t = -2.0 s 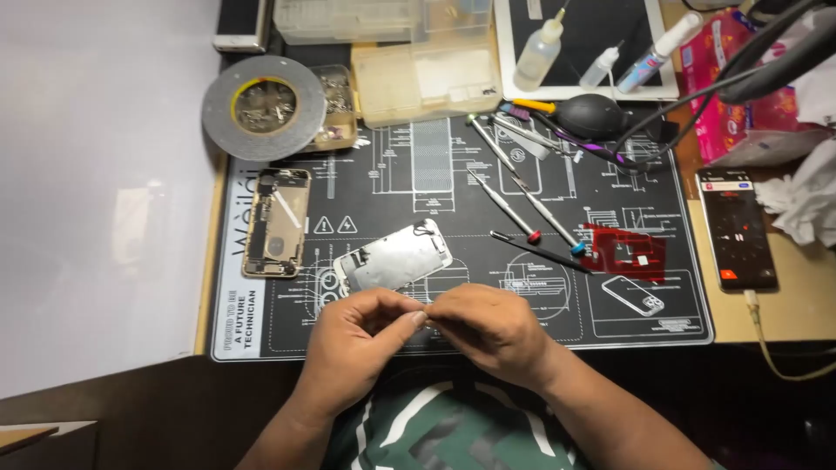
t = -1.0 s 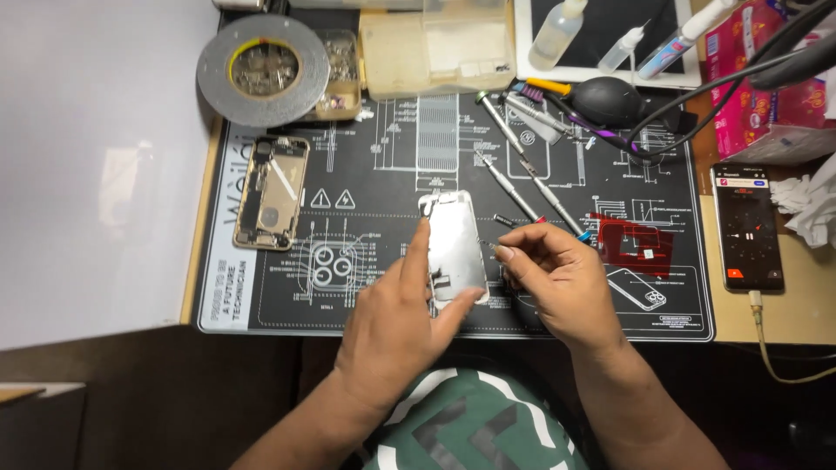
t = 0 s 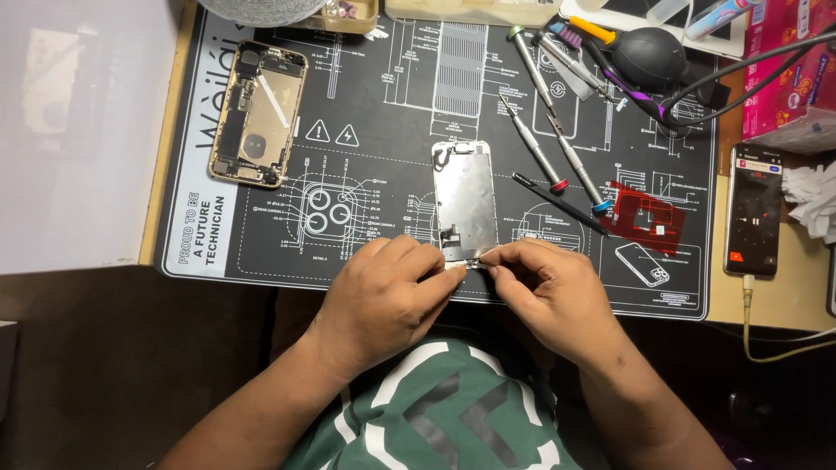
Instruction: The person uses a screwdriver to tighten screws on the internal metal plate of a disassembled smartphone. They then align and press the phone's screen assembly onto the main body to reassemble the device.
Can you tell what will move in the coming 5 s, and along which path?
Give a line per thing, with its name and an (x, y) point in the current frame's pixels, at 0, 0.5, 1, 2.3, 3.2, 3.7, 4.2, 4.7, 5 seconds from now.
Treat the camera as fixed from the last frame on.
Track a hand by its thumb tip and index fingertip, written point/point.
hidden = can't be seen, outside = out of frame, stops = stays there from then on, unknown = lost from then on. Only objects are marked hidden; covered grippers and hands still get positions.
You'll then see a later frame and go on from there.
left hand: (454, 279)/(458, 273) (451, 274)/(453, 271) (451, 274)/(454, 265) (454, 280)/(464, 262) stops

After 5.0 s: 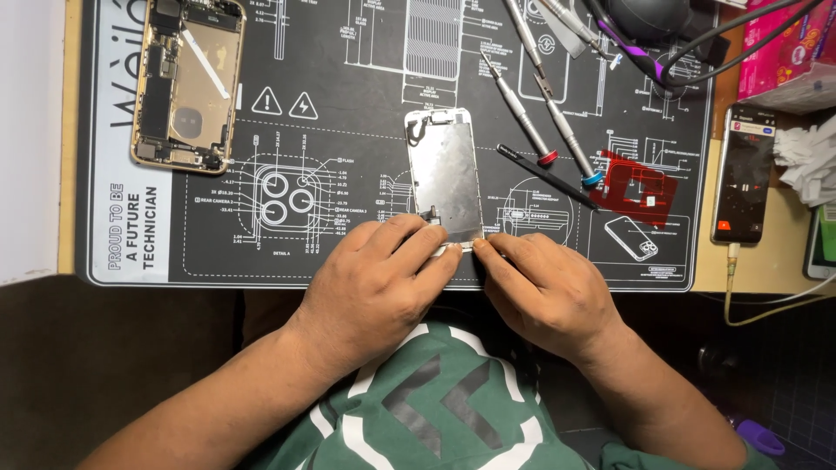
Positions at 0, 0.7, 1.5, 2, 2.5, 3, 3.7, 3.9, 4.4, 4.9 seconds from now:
phone screen assembly with metal back plate: (443, 179) (438, 183) (431, 185) (428, 184) (426, 186) (425, 183) (434, 175) stops
red-capped screwdriver: (520, 112) (513, 110) outside (457, 10) (434, 12) (555, 84) (555, 246) (554, 251) (548, 255) (553, 268)
left hand: (441, 257)/(454, 249) (423, 252)/(438, 260) (415, 248)/(423, 272) (406, 245)/(418, 271) (404, 245)/(414, 276) (405, 247)/(415, 276) (422, 236)/(427, 261) (423, 236)/(426, 261) (424, 237)/(428, 259) (453, 263)/(429, 263)
right hand: (491, 261)/(479, 247) (534, 117)/(538, 90) outside (429, 18)/(433, 9) (412, 22)/(417, 21) (511, 84)/(511, 75) (520, 243)/(526, 238) (523, 248)/(527, 241) (515, 252)/(523, 245) (517, 260)/(524, 256)

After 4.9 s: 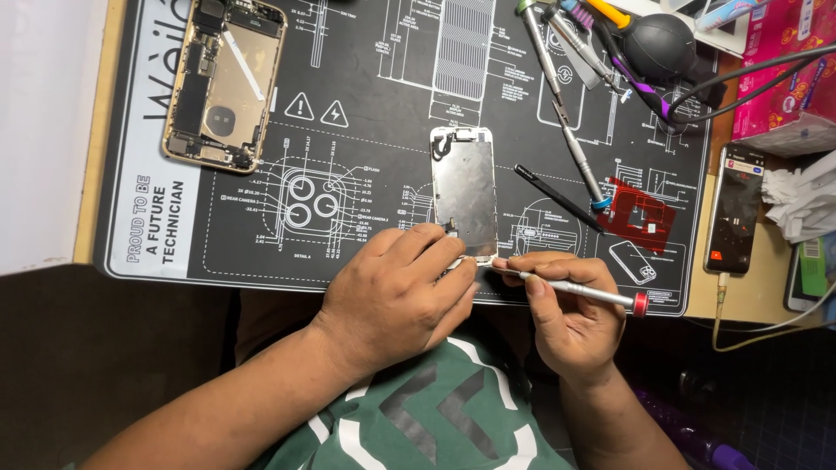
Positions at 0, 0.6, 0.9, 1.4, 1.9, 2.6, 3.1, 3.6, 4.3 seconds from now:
red-capped screwdriver: (575, 289) (561, 283) (564, 283) (563, 283) (579, 272) (563, 276) (547, 265) (539, 264) (546, 265)
left hand: (474, 278)/(451, 277) (461, 257)/(466, 262) (469, 258)/(455, 270) (470, 257)/(456, 271) (450, 248)/(452, 274) stops
right hand: (534, 278)/(542, 276) (523, 281)/(529, 272) (526, 282)/(534, 273) (525, 284)/(533, 273) (539, 266)/(550, 259) (521, 273)/(532, 258) (512, 272)/(516, 247) (518, 272)/(585, 266) (538, 278)/(587, 267)

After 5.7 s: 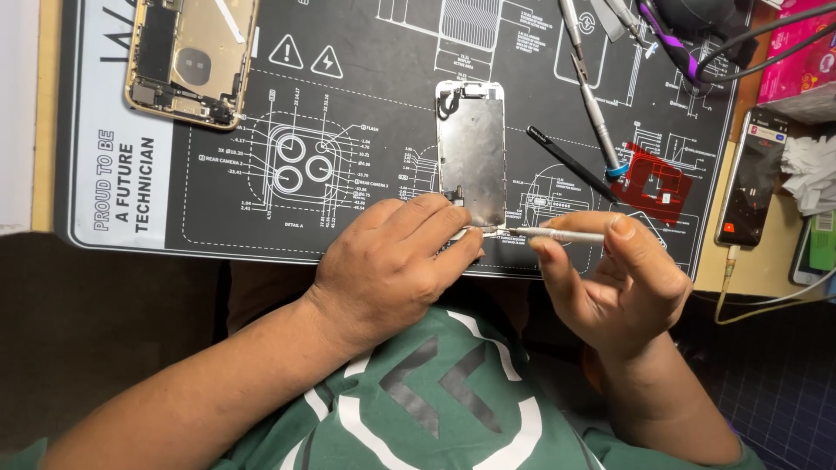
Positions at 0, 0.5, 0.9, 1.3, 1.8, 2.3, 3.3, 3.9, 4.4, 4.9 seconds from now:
red-capped screwdriver: (562, 235) (560, 236) (559, 234) (570, 239) (627, 238) (555, 233) (548, 70) (546, 91) stops
blue-capped screwdriver: (596, 117) (596, 117) (596, 117) (596, 117) (596, 117) (596, 117) hidden (593, 101) (606, 83) (633, 56)
left hand: (450, 216)/(459, 242) (453, 217)/(459, 243) (455, 217)/(458, 243) (455, 230)/(472, 233) (422, 226)/(452, 235) (418, 227)/(451, 234) (414, 237)/(446, 233) (412, 238)/(452, 231) (410, 242)/(449, 235) (456, 251)/(454, 243)
right hand: (546, 244)/(618, 235) (547, 245)/(607, 235) (539, 240)/(608, 236) (551, 248)/(625, 245) (594, 240)/(769, 263) (539, 239)/(616, 216) (560, 80)/(562, 30) (587, 112)/(603, 119) (610, 106)/(612, 57) (630, 66)/(628, 53)

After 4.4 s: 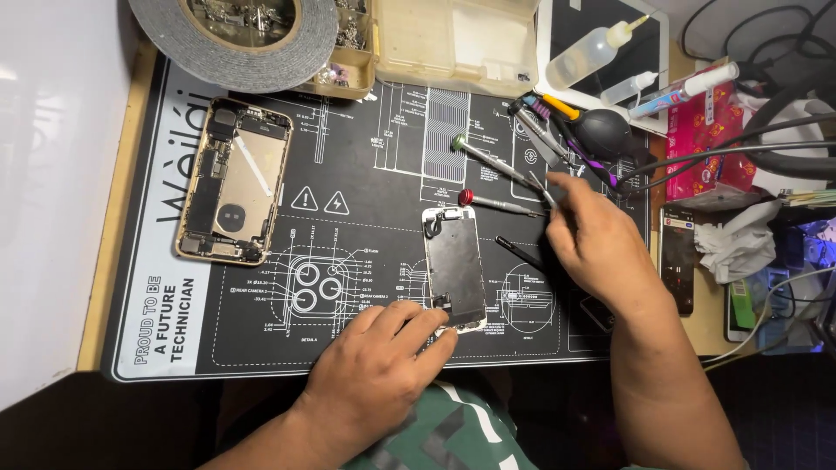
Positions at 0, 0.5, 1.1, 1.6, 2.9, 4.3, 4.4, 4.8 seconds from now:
blue-capped screwdriver: (551, 202) (567, 183) (569, 177) (626, 186) (482, 313) (465, 134) (456, 134) (456, 132)
left hand: (412, 343)/(444, 334) (452, 349)/(450, 343) (546, 181)/(549, 158) (535, 157)/(532, 168) (479, 311)/(478, 314) (418, 315)/(411, 310) stops
right hand: (557, 218)/(553, 181) (567, 190)/(564, 177) (581, 181)/(564, 173) (630, 195)/(631, 181) (487, 337)/(495, 330) (438, 143)/(439, 134) (429, 143)/(433, 135) (429, 140)/(430, 129)

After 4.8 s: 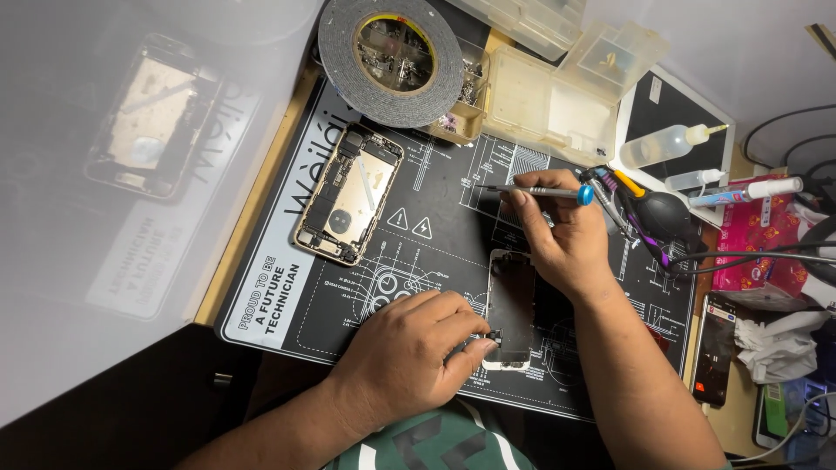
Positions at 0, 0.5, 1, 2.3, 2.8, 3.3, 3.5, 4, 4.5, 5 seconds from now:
blue-capped screwdriver: (542, 192) (546, 193) (548, 197) (535, 192) (561, 214) (581, 254) (587, 257) (589, 251) (542, 198) (545, 194)
left hand: (487, 341)/(479, 336) (484, 335)/(478, 326) (478, 333)/(475, 323) (479, 334)/(472, 326) (472, 299)/(464, 264) (500, 256)/(501, 256) (508, 263)/(503, 261) (519, 265)/(512, 254) (467, 312)/(458, 291) (465, 311)/(459, 289)
right hand: (519, 194)/(520, 185) (526, 200)/(525, 186) (528, 202)/(528, 189) (516, 197)/(513, 187) (535, 220)/(527, 205) (559, 261)/(553, 248) (568, 264)/(562, 250) (568, 258)/(561, 240) (524, 201)/(517, 185) (527, 198)/(519, 182)

